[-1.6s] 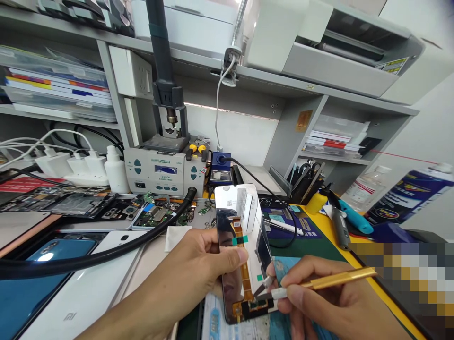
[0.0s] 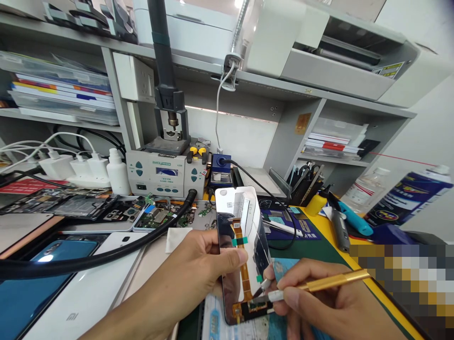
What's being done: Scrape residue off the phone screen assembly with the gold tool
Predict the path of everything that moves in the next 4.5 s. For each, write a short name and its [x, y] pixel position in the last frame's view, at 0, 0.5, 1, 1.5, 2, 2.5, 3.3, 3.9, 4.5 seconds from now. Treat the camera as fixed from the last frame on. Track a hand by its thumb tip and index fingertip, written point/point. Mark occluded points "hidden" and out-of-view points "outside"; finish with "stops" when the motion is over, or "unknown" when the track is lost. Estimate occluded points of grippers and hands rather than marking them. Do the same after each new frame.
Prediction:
phone screen assembly: [245, 254] [245, 254] [245, 254] [246, 255] [246, 256] [247, 257] [254, 264] [270, 263] [266, 260]
gold-handled scraper knife: [314, 285] [315, 285] [315, 284] [315, 283] [313, 286] [311, 287] [312, 279] [313, 264] [307, 265]
left hand: [256, 251]/[244, 270] [256, 245]/[260, 267] [259, 246]/[262, 266] [258, 250]/[250, 271] [258, 252]/[252, 269] [259, 255]/[253, 272] [264, 263]/[258, 279] [287, 270]/[277, 276] [285, 265]/[266, 279]

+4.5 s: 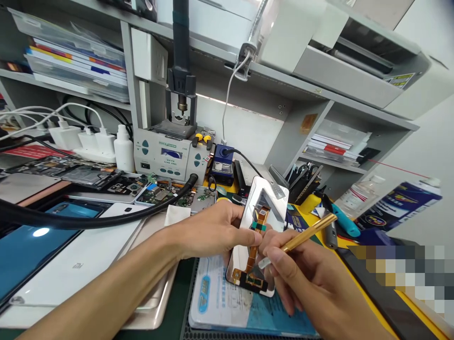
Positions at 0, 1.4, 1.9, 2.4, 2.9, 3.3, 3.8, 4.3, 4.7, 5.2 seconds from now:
phone screen assembly: [258, 236] [257, 236] [257, 235] [257, 236] [255, 236] [255, 236] [255, 235] [255, 235] [254, 236] [253, 223]
gold-handled scraper knife: [294, 243] [290, 241] [290, 240] [283, 234] [276, 234] [276, 233] [275, 234] [275, 233] [276, 232] [294, 231]
left hand: [275, 240]/[256, 252] [265, 239]/[256, 249] [265, 241]/[258, 247] [263, 240]/[255, 249] [259, 242]/[256, 250] [263, 242]/[259, 247] [260, 242]/[257, 249] [260, 243]/[256, 248] [260, 243]/[255, 250] [260, 226]/[256, 232]
right hand: [270, 244]/[267, 267] [267, 244]/[266, 266] [266, 245]/[266, 267] [260, 245]/[257, 262] [254, 246]/[260, 265] [256, 241]/[261, 259] [254, 243]/[260, 261] [254, 245]/[261, 262] [254, 245]/[262, 263] [275, 234]/[273, 252]

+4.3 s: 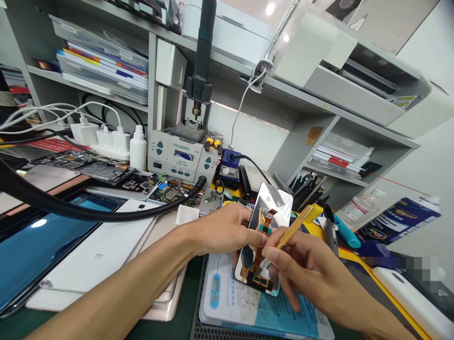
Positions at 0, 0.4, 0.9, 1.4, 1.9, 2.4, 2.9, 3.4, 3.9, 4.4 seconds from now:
phone screen assembly: [265, 238] [264, 239] [264, 226] [263, 216] stops
gold-handled scraper knife: [284, 237] [286, 237] [303, 237] [324, 241] [321, 241] [319, 240] [316, 241] stops
left hand: [270, 246]/[266, 251] [269, 246]/[265, 253] [271, 230]/[266, 236] [274, 211]/[274, 218] [273, 209]/[270, 222] [273, 210]/[265, 228] [274, 210]/[263, 231] [275, 212]/[262, 230] [276, 214]/[264, 233] [278, 214]/[267, 232]
right hand: [265, 247]/[269, 264] [265, 247]/[271, 265] [286, 238]/[282, 255] [310, 231]/[298, 251] [307, 231]/[296, 252] [308, 233]/[294, 252] [301, 232]/[288, 252] [300, 232]/[286, 250] [303, 231]/[288, 250] [298, 231]/[284, 249]

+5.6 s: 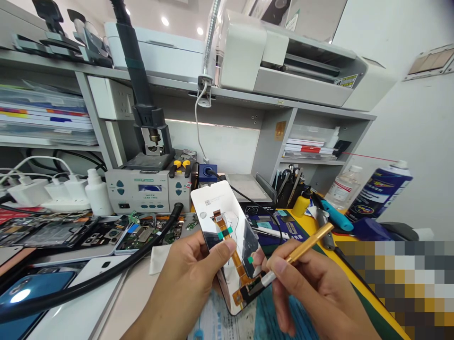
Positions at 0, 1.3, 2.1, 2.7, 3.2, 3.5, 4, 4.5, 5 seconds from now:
left hand: [244, 239]/[240, 261] [240, 235]/[236, 260] [242, 237]/[238, 270] [241, 236]/[236, 266] [242, 237]/[237, 270] [239, 238]/[239, 266] [239, 235]/[242, 256] [241, 236]/[243, 259] [241, 234]/[246, 242]
right hand: [272, 253]/[267, 272] [274, 253]/[271, 274] [277, 254]/[271, 270] [276, 255]/[271, 276] [280, 254]/[278, 277] [279, 254]/[275, 278] [277, 257]/[270, 278] [279, 252]/[276, 274] [278, 257]/[273, 277]

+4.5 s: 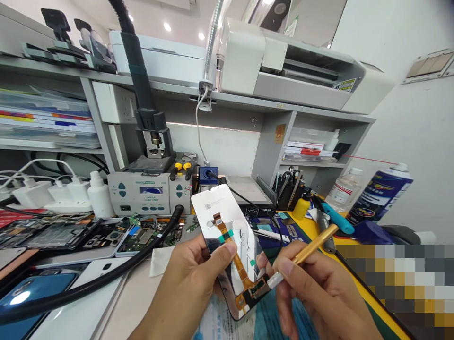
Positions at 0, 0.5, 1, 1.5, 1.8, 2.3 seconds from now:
left hand: [240, 238]/[242, 262] [240, 236]/[246, 245] [239, 236]/[244, 251] [238, 236]/[243, 256] stops

